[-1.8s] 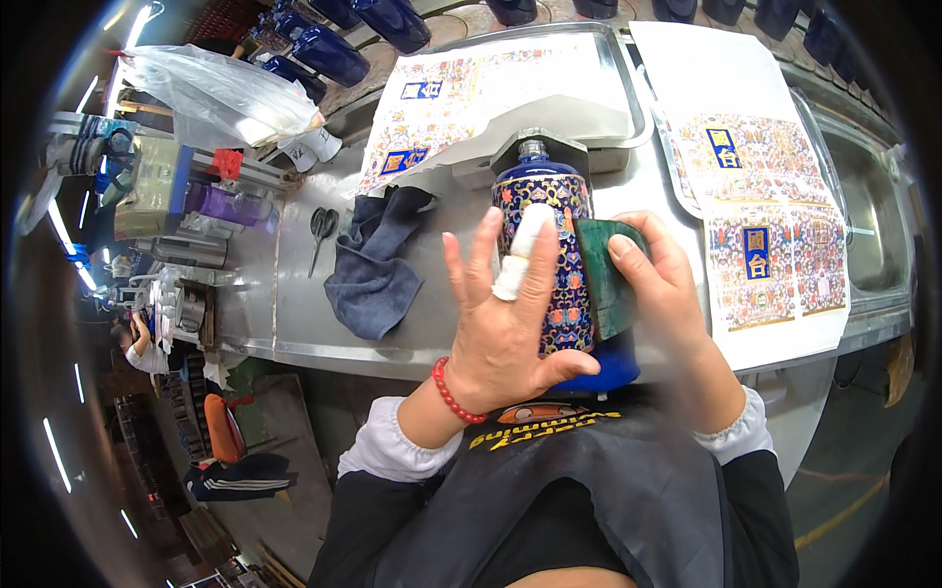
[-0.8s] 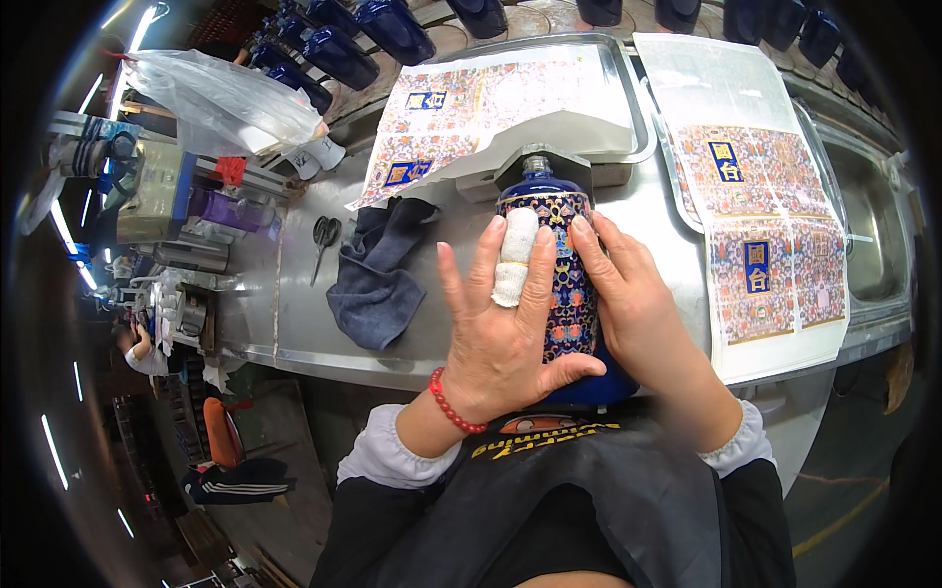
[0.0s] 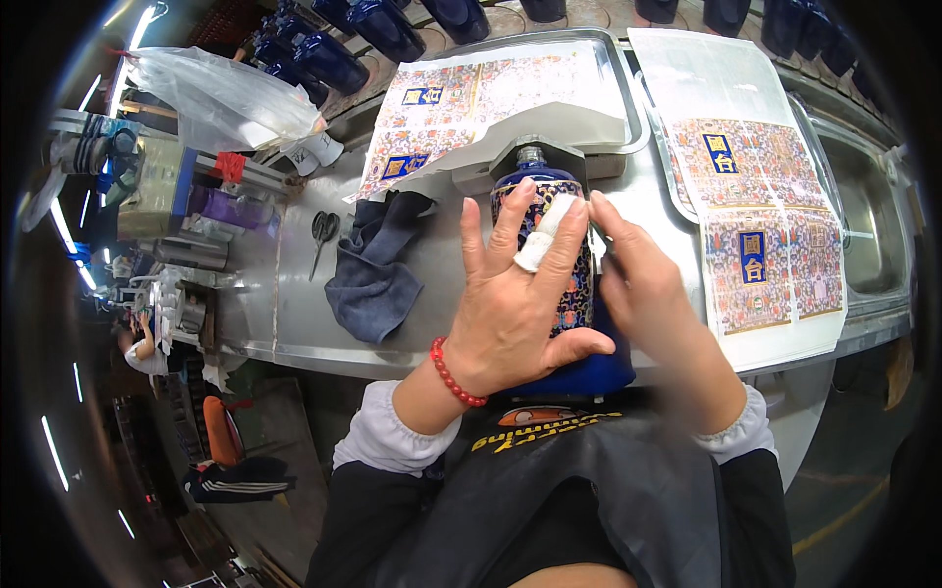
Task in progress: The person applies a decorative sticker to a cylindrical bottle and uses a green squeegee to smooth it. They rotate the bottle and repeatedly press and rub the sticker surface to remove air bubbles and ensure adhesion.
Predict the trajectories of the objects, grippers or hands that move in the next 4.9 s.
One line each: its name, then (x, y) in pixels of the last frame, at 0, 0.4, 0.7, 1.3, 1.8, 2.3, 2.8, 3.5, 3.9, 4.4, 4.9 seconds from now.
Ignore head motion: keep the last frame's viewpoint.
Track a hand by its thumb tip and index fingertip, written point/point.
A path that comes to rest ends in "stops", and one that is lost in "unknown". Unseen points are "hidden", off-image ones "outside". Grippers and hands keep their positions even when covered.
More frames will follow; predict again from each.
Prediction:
green squeegee: (598, 250) (570, 299) (557, 370) (567, 409) (611, 307) (609, 309) (609, 310) (626, 292) (615, 295) (604, 298) (608, 292)
left hand: (606, 350)/(557, 209) (570, 365)/(495, 261) (568, 354)/(489, 255) (570, 354)/(492, 251) (561, 364)/(558, 318) (555, 370)/(565, 336) (544, 376)/(548, 345) (562, 390)/(518, 293) (573, 385)/(535, 280) (573, 388)/(542, 287) (575, 379)/(543, 277)
right hand: (612, 258)/(599, 201) (576, 290)/(570, 269) (561, 310)/(558, 299) (584, 382)/(566, 375) (610, 303)/(611, 291) (604, 297)/(605, 285) (603, 296)/(602, 286) (620, 281)/(623, 265) (597, 321)/(569, 278) (593, 330)/(566, 287) (598, 320)/(567, 276)

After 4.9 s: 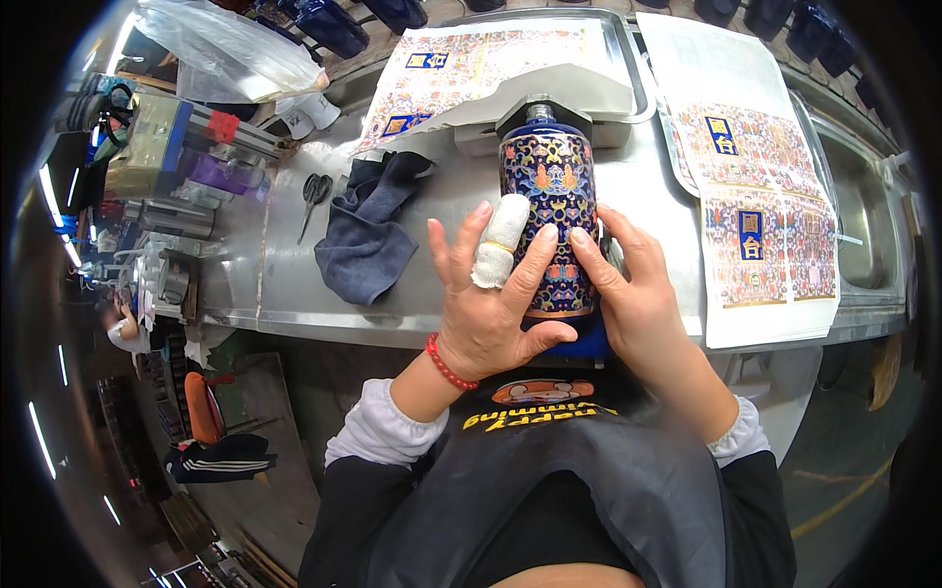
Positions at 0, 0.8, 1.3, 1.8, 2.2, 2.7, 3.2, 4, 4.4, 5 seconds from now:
green squeegee: (612, 253) hidden hidden (567, 232) (544, 308) (599, 239) (570, 333) (562, 197) (567, 309) (557, 305)
left hand: (579, 339)/(548, 233) (588, 329)/(555, 218) (589, 343)/(556, 223) (575, 327)/(493, 224) (564, 317)/(498, 217) (571, 324)/(514, 231) (559, 314)/(503, 218) (566, 310)/(494, 207) (575, 318)/(501, 211) (575, 323)/(497, 213)
right hand: (600, 282)/(573, 233) (612, 284)/(585, 229) (615, 285)/(592, 230) (610, 255)/(603, 241) (568, 317)/(563, 316) (618, 264)/(608, 239) (580, 322)/(572, 311) (586, 211)/(575, 195) (581, 302)/(570, 296) (567, 304)/(559, 289)

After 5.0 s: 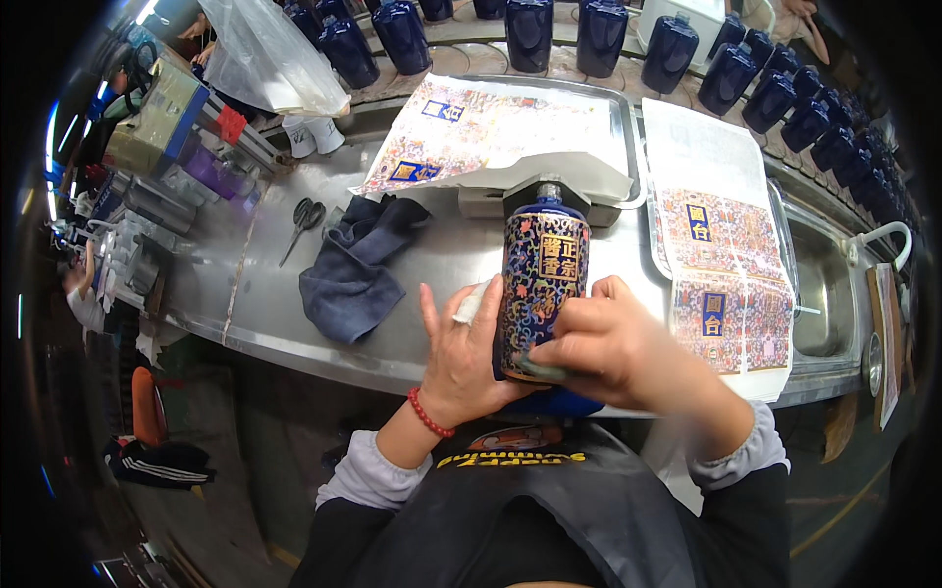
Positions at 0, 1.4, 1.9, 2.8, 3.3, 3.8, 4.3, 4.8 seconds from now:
green squeegee: (545, 369) (575, 354) (563, 408) (569, 365) (591, 367) stops
left hand: (548, 384)/(494, 277) (506, 349)/(496, 253) (550, 378)/(512, 280) (540, 381)/(493, 279) (514, 373)/(531, 346) (522, 379)/(529, 338) (514, 403)/(528, 368) (509, 403)/(496, 295)
right hand: (553, 368)/(548, 355) (585, 375)/(574, 351) (585, 399)/(572, 381) (571, 365)/(579, 347) (590, 354)/(592, 336) (589, 352)/(591, 337) (588, 353)/(594, 337) (592, 358)/(601, 345)

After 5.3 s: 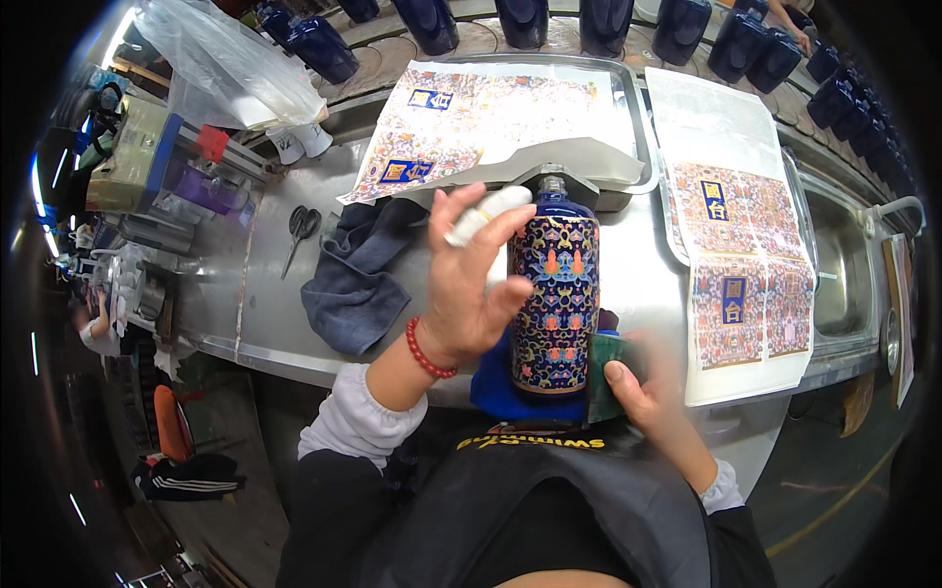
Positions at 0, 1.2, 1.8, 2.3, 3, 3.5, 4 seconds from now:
green squeegee: (609, 373) (609, 374) (608, 374) (608, 374) (608, 375) (608, 374) (651, 245)
left hand: (541, 298)/(529, 212) (554, 215)/(539, 203) (545, 209)/(536, 198) (539, 216)/(528, 194) (537, 217)/(528, 194) (586, 320)/(566, 221) (533, 229)/(533, 209)
right hand: (605, 365)/(617, 348) (603, 367)/(614, 346) (602, 368)/(612, 345) (603, 368)/(613, 346) (603, 367)/(612, 346) (600, 369)/(609, 346) (652, 255)/(654, 214)

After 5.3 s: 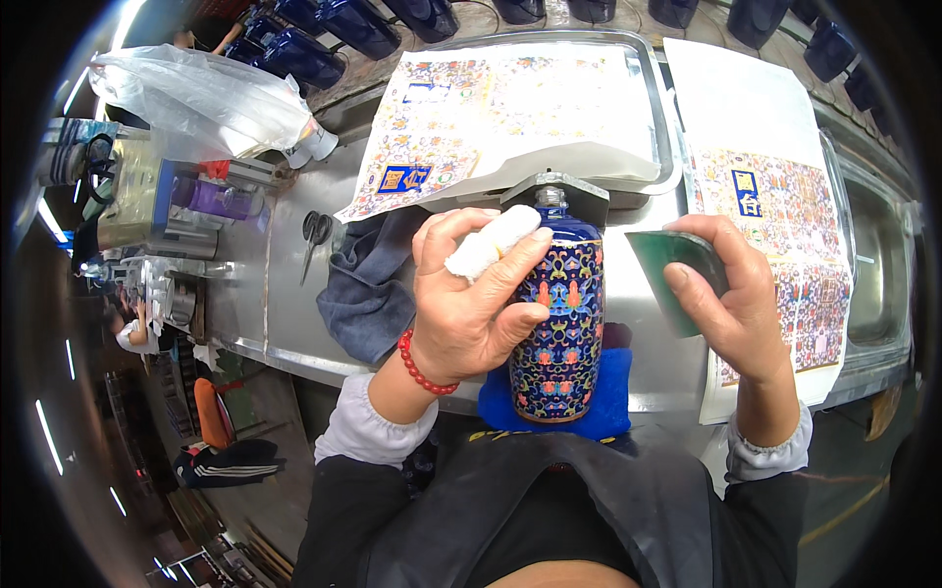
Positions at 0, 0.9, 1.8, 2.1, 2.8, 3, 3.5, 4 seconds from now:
green squeegee: (673, 273) (684, 307) hidden hidden (647, 238) (639, 236) (628, 221) (632, 218)
left hand: (554, 319)/(538, 239) (554, 395)/(491, 242) (549, 425)/(501, 300) (552, 412)/(526, 320) (529, 261)/(544, 235) (529, 263)/(544, 239) stops
right hand: (672, 271)/(670, 231) (681, 316)/(682, 275) (581, 409)/(594, 351) (594, 409)/(618, 334) (649, 246)/(646, 199) (640, 236)/(636, 190) (628, 222)/(616, 175) (632, 214)/(613, 167)

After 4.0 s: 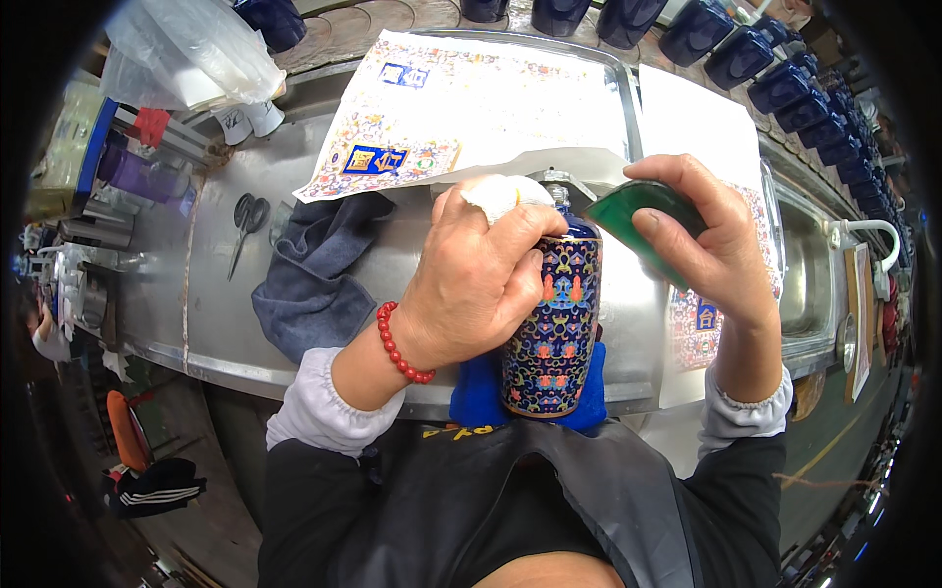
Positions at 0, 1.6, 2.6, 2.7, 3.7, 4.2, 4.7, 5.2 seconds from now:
left hand: (527, 261)/(558, 232) (525, 241)/(538, 225) (557, 230)/(532, 214) (560, 231)/(534, 213) (554, 232)/(531, 213) (558, 233)/(533, 212) (517, 232)/(522, 211) (529, 222)/(538, 213)
right hand: (642, 219)/(628, 175) (598, 223)/(588, 214) (612, 276)/(597, 237) (612, 278)/(597, 238) (621, 277)/(595, 232) (608, 280)/(592, 233) stops

